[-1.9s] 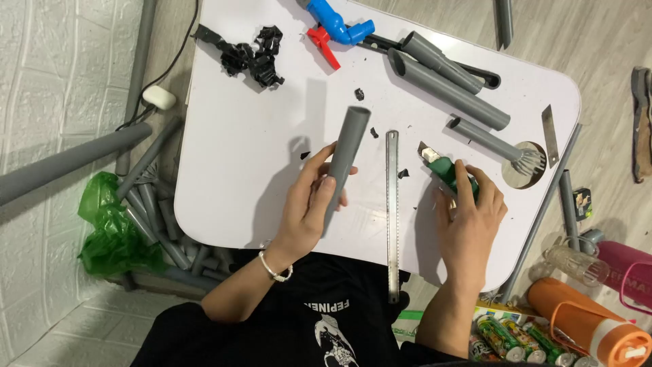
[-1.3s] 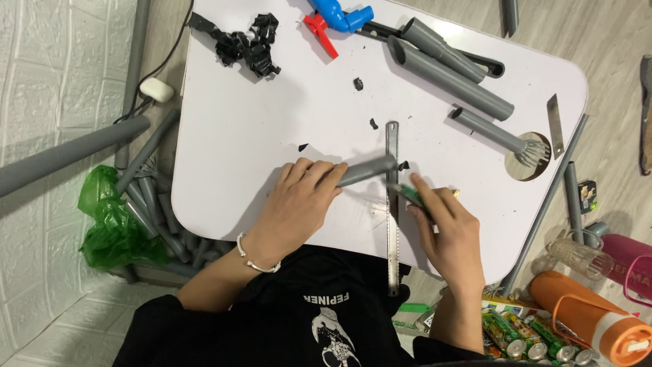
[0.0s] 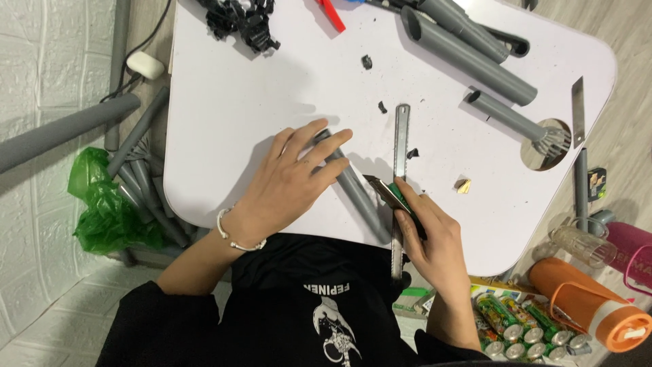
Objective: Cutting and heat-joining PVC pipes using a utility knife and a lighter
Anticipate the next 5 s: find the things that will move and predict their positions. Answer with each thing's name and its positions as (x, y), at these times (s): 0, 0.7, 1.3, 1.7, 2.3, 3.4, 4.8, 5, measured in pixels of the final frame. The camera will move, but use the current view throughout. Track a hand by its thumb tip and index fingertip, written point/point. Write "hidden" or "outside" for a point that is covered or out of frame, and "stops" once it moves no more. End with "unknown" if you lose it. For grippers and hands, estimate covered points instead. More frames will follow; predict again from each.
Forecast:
short gray PVC pipe: (351, 186) (353, 189) (336, 169) (325, 169) (365, 196) (360, 183) stops
green utility knife: (399, 205) (390, 206) (416, 221) (454, 189) (434, 201) (402, 202) (403, 200) (397, 198)
long hacksaw blade: (399, 194) (399, 194) (405, 186) (415, 170) (417, 122) stops
left hand: (328, 175)/(342, 162) (328, 183)/(335, 171) (306, 171)/(309, 154) (294, 170)/(293, 157) (343, 208)/(345, 192) (341, 185)/(348, 172) (329, 185)/(335, 168) (331, 184)/(337, 167)
right hand: (399, 212)/(395, 180) (396, 215)/(383, 191) (401, 225)/(420, 213) (441, 190)/(459, 178) (431, 210)/(436, 188) (406, 209)/(390, 190) (409, 208)/(386, 191) (404, 204)/(381, 189)

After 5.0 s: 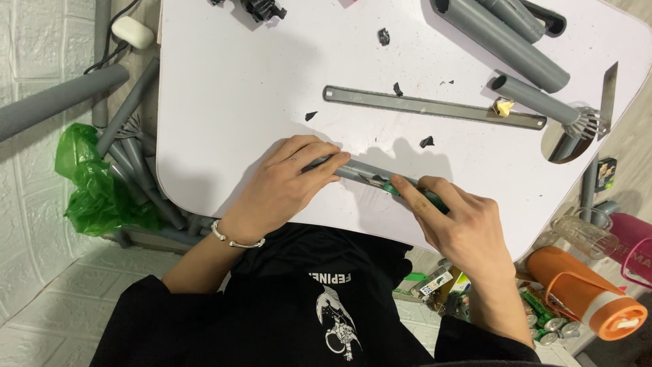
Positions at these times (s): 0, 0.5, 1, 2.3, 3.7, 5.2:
right hand: (416, 199)/(392, 182) (415, 196)/(392, 179) (414, 197)/(392, 180) (419, 206)/(401, 187) (425, 202)/(403, 185) (441, 209)/(403, 180)

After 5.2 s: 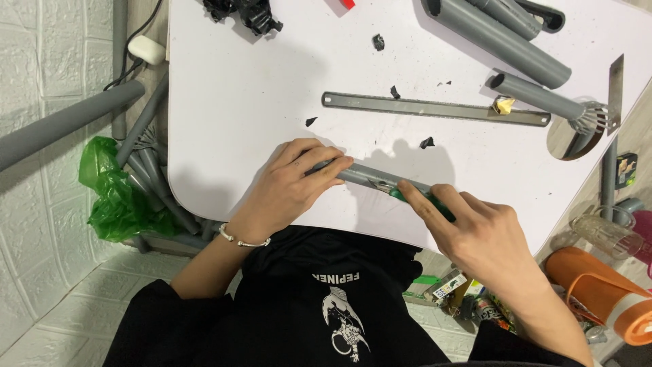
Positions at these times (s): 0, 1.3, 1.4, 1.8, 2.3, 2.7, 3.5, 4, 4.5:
right hand: (445, 208)/(405, 180) (419, 197)/(397, 183) (416, 196)/(395, 182) (421, 198)/(399, 185) (421, 198)/(396, 184) (425, 201)/(401, 187) (426, 205)/(399, 187) (426, 205)/(400, 187) (431, 206)/(405, 188)

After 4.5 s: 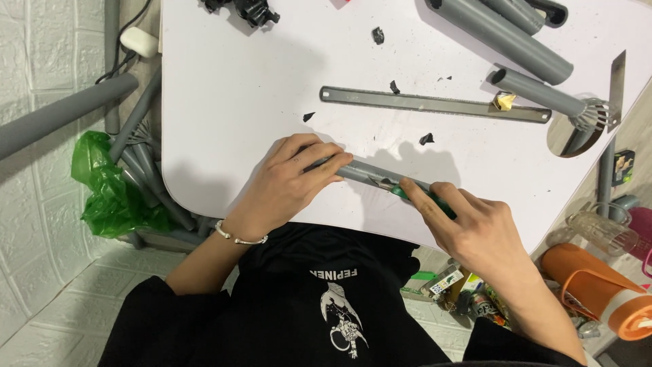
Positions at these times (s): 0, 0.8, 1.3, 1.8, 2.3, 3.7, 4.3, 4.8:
left hand: (341, 175)/(350, 156) (344, 176)/(351, 156) (344, 176)/(353, 155) (343, 176)/(351, 156) (343, 177)/(351, 156) (341, 171)/(349, 157) (322, 170)/(349, 155) (322, 171)/(344, 156)

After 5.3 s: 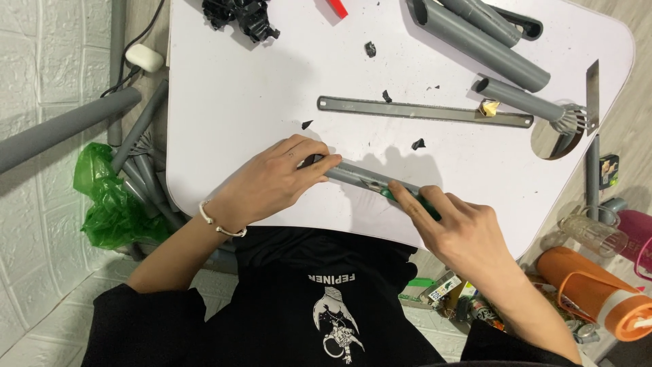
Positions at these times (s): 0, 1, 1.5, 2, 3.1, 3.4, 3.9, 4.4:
right hand: (429, 203)/(394, 181) (414, 201)/(391, 185) (410, 200)/(388, 184) (416, 201)/(393, 187) (418, 206)/(396, 189) (422, 208)/(397, 191) stops

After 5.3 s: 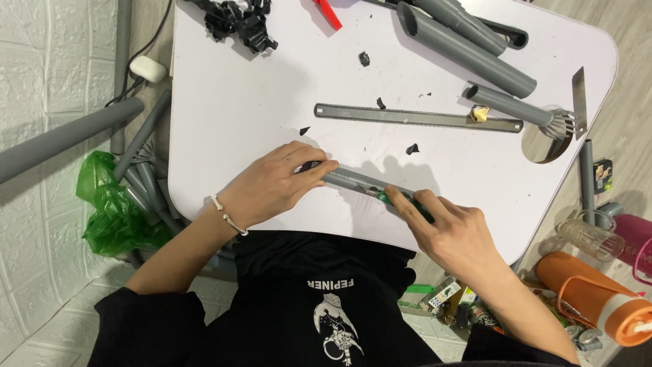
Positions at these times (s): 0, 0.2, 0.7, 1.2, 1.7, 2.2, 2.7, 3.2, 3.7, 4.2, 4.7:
short gray PVC pipe: (360, 182) (361, 183) (359, 182) (362, 183) (373, 185) (377, 187) (379, 197) stops
green utility knife: (399, 202) (399, 201) (402, 201) (411, 202) (422, 215) (411, 208) (410, 206) (355, 202) (365, 215) (370, 230) (364, 222)
left hand: (324, 181)/(331, 167) (325, 182)/(332, 167) (326, 182)/(333, 166) (325, 183)/(333, 167) (329, 189)/(338, 167) (361, 196)/(371, 187) (353, 201)/(354, 176) (356, 220)/(365, 192) (374, 223)/(374, 209) (382, 239)/(379, 226) (379, 237)/(383, 225)
right hand: (414, 212)/(391, 192) (413, 210)/(390, 193) (417, 210)/(395, 192) (421, 211)/(397, 193) (418, 219)/(425, 188) (410, 211)/(412, 188) (405, 209)/(406, 189) (365, 241)/(389, 210) (379, 284)/(385, 263) (485, 246)/(490, 234) (529, 196)/(521, 204)

